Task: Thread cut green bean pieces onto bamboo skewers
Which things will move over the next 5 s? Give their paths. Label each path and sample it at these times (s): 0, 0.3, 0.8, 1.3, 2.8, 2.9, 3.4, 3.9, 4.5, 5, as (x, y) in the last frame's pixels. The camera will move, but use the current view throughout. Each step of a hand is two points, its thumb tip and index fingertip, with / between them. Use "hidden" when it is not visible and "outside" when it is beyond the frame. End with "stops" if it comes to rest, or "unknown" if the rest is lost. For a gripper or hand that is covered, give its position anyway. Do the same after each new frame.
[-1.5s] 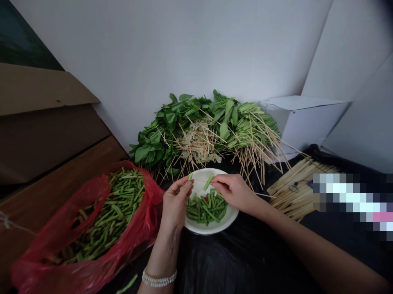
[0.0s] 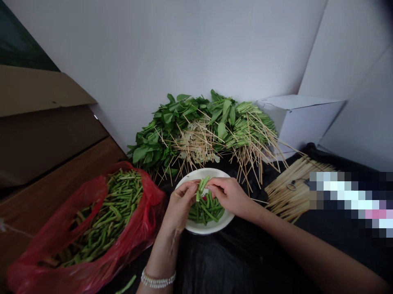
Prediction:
bamboo skewer with green beans: (206, 186) (208, 182) (210, 177) (211, 175) (207, 184) (207, 184) (206, 186) (206, 187) (205, 188) (210, 178)
cut green bean piece: (200, 188) (203, 182) (205, 177) (206, 176) (202, 185) (202, 185) (201, 187) (201, 187) (202, 187) (205, 177)
cut green bean piece: hidden hidden hidden hidden (188, 176) (189, 176) (190, 178) (193, 180) (198, 185) (202, 176)
left hand: (198, 185)/(200, 184) (205, 191)/(203, 188) (209, 197)/(207, 186) (212, 214)/(216, 212) (190, 183)/(186, 178) (191, 184)/(187, 178) (192, 184)/(189, 181) (193, 185)/(190, 183) (200, 190)/(198, 187) (205, 214)/(211, 211)
right hand: (210, 187)/(206, 192) (212, 183)/(207, 187) (215, 178)/(211, 182) (216, 177)/(211, 181) (211, 186)/(208, 191) (211, 186)/(208, 191) (211, 187)/(208, 193) (210, 189)/(208, 195) (209, 190)/(205, 195) (213, 180)/(209, 185)

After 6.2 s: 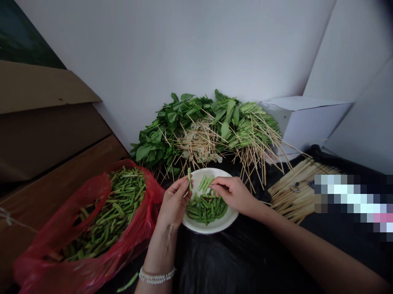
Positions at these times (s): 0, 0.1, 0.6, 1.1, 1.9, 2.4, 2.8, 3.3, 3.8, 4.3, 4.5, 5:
bamboo skewer with green beans: (209, 185) (209, 185) (210, 184) (210, 185) (210, 185) (210, 187) (211, 180) (213, 178) (213, 177) (210, 184) stops
cut green bean piece: (190, 178) (190, 178) (190, 179) (191, 180) (193, 176) (201, 182) (201, 178) (203, 174) (203, 174) (200, 182) stops
left hand: (190, 182)/(189, 177) (190, 182)/(189, 177) (191, 180)/(191, 176) (191, 181)/(192, 177) (194, 182)/(192, 179) (202, 187)/(198, 186) (199, 183)/(200, 182) (205, 206)/(200, 209) (199, 186)/(198, 188) (191, 182)/(188, 176) stops
right hand: (213, 187)/(210, 192) (213, 187)/(210, 192) (214, 187)/(211, 192) (214, 187)/(211, 193) (214, 187)/(211, 193) (213, 188)/(210, 195) (216, 182)/(211, 186) (217, 180)/(212, 184) (217, 180)/(212, 183) (214, 186)/(211, 192) stops

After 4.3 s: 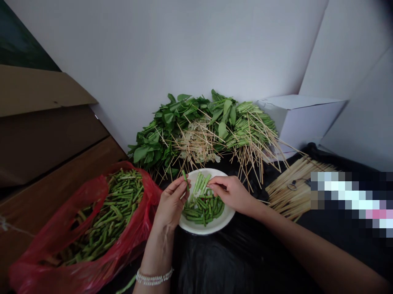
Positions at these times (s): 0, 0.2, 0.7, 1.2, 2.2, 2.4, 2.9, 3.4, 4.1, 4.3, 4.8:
cut green bean piece: (185, 177) (186, 177) (188, 178) (189, 177) (195, 180) (197, 177) (196, 176) (196, 176) (196, 178) (195, 180) (194, 181)
left hand: (188, 183)/(185, 177) (188, 184)/(186, 177) (190, 184)/(187, 178) (190, 183)/(188, 181) (197, 188)/(195, 184) (199, 193)/(198, 188) (185, 213)/(197, 203) (193, 201)/(197, 203) (189, 184)/(187, 177) stops

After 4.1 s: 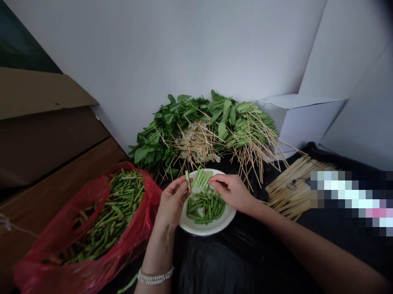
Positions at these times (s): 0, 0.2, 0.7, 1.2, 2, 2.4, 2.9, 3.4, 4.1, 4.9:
left hand: (189, 183)/(187, 177) (190, 183)/(186, 177) (189, 182)/(186, 177) (189, 183)/(187, 178) (193, 186)/(192, 186) (196, 185)/(193, 180) (195, 203)/(196, 203) (192, 204)/(197, 204) (186, 182)/(183, 177) (183, 181)/(182, 175)
right hand: (212, 184)/(207, 187) (211, 185)/(207, 189) (211, 188)/(207, 192) (211, 188)/(207, 192) (211, 190)/(208, 196) (210, 188)/(205, 192) (214, 182)/(209, 185) (213, 182)/(208, 185) (212, 185)/(208, 188) (212, 187)/(207, 190)

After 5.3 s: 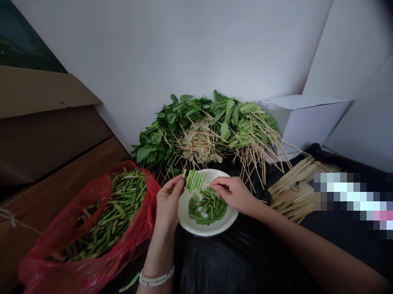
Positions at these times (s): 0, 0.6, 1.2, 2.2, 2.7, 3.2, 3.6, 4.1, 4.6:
bamboo skewer with green beans: (208, 185) (208, 184) (208, 184) (208, 187) (209, 180) (211, 162) (279, 97) (274, 117) hidden
cut green bean piece: (184, 174) (185, 175) (185, 176) (187, 179) (181, 173) (165, 165) (293, 15) hidden hidden
left hand: (184, 180)/(183, 176) (185, 181)/(182, 177) (185, 182)/(183, 177) (187, 182)/(185, 182) (190, 182)/(187, 178) (179, 178)/(176, 173) (188, 180)/(188, 175) (193, 182)/(194, 177) (197, 183)/(196, 177)
right hand: (215, 187)/(210, 191) (214, 188)/(210, 191) (214, 188)/(210, 191) (214, 189)/(209, 194) (218, 183)/(210, 184) (243, 162)/(237, 166) (275, 128)/(269, 131) (278, 123)/(272, 126) (293, 137)/(294, 140)

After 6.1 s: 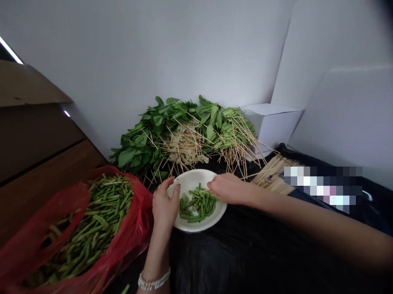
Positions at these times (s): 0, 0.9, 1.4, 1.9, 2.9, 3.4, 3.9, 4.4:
bare bamboo skewer: (247, 179) (241, 178) (240, 181) (231, 184) (229, 185) (229, 186) (228, 188) (228, 189)
cut green bean piece: hidden hidden hidden (194, 184) (190, 177) (189, 178) (192, 180) (193, 182)
left hand: (179, 185)/(175, 179) (191, 189)/(192, 189) (197, 205)/(199, 202) (193, 191)/(193, 185) (192, 186)/(190, 178) (189, 184)/(188, 181) (192, 186)/(191, 184) (197, 188)/(196, 187)
right hand: (216, 192)/(215, 193) (208, 179)/(212, 175) (215, 184)/(205, 181) (215, 184)/(204, 178) (215, 184)/(205, 179) (215, 186)/(205, 182) (215, 187)/(206, 184) (213, 190)/(205, 187)

